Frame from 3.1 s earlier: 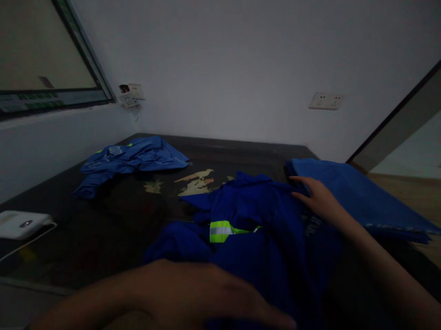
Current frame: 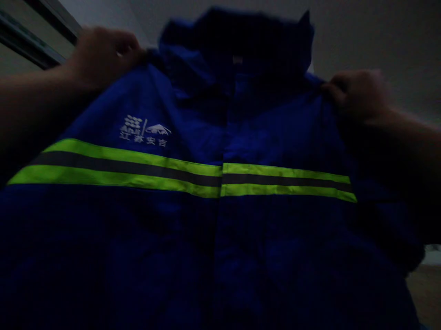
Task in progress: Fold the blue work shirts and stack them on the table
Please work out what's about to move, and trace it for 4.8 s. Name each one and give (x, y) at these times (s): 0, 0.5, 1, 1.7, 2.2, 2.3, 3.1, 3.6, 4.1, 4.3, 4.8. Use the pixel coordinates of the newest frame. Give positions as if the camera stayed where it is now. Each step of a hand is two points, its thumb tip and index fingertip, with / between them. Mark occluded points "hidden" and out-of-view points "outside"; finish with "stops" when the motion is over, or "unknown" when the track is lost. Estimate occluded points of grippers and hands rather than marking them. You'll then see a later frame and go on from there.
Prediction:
dark blue work shirt with reflective stripe: (219, 238) (214, 227) (212, 221) (208, 246) (208, 243) (208, 241) (208, 242) (208, 242) (209, 239) (209, 239) (209, 235)

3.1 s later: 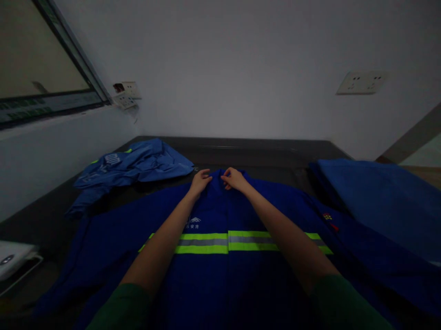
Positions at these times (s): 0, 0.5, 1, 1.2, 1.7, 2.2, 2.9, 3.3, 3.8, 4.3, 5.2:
dark blue work shirt with reflective stripe: (227, 278) (228, 279) (228, 276) (228, 273) (227, 267) stops
left hand: (212, 178)/(210, 171) (212, 178)/(209, 166) (221, 185)/(227, 183) (226, 192)/(226, 189) (227, 180)/(228, 181) (219, 176)/(220, 178) (221, 181)/(222, 171) (209, 173)/(211, 170) (206, 174)/(207, 176) (206, 173)/(206, 175) (221, 180)/(218, 171)
right hand: (222, 178)/(223, 177) (217, 183)/(220, 177) (242, 171)/(238, 172) (238, 195)/(237, 186) (233, 187)/(235, 179) (218, 187)/(223, 188) (234, 183)/(238, 173) (228, 169)/(224, 166) (220, 167)/(219, 166) (216, 165)/(216, 164) (237, 175)/(240, 166)

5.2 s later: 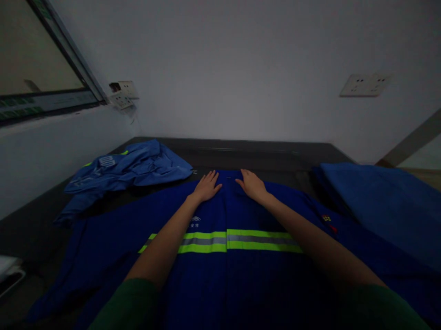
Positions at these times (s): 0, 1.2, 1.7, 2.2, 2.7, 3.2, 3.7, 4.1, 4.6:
dark blue work shirt with reflective stripe: (227, 277) (228, 259) (226, 265) (225, 261) (232, 250) (230, 249) (232, 252) stops
left hand: (221, 185)/(218, 174) (210, 178)/(215, 173) (251, 197)/(250, 185) (251, 194)/(250, 186) (261, 186)/(259, 176) stops
right hand: (237, 179)/(241, 170) (259, 179)/(257, 171) (369, 248)/(346, 223) (410, 200)/(415, 195) (351, 211)/(350, 197) (320, 190)/(322, 188) (320, 179)/(322, 183) (314, 180)/(311, 177) (302, 191)/(299, 179)

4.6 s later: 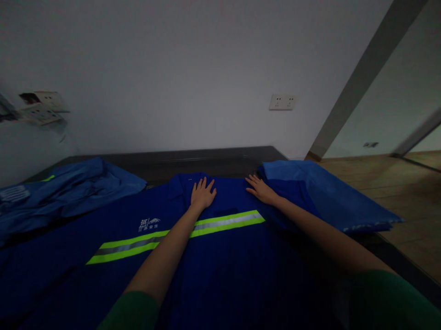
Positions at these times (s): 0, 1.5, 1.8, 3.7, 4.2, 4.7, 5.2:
dark blue work shirt with reflective stripe: (191, 264) (186, 314) (194, 292) (184, 308) outside (218, 326) (226, 311)
left hand: (216, 189)/(213, 180) outside unknown
right hand: (248, 188)/(246, 178) outside outside outside (48, 228)/(66, 220) (202, 221)/(203, 209) (209, 220)/(211, 200)

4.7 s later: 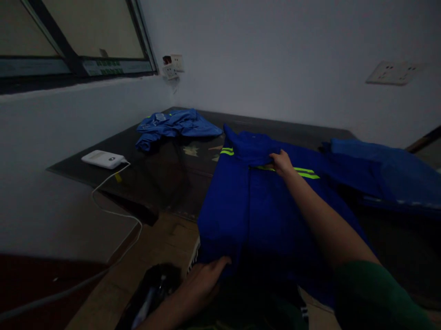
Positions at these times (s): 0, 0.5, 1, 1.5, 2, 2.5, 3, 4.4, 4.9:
left hand: (212, 287)/(234, 267) (221, 297)/(236, 282) (212, 251)/(210, 237) (206, 255)/(205, 260) (200, 273)/(199, 275) (196, 270)/(186, 249) (217, 272)/(224, 264) (228, 278)/(241, 269) (216, 247)/(210, 238)
right hand: (269, 157)/(270, 150) (272, 160)/(275, 149) (246, 157)/(243, 152) (217, 162)/(219, 155) (220, 159)/(223, 152) (230, 163)/(224, 159) (252, 165)/(248, 165) (254, 164)/(249, 164) (251, 171)/(242, 165)

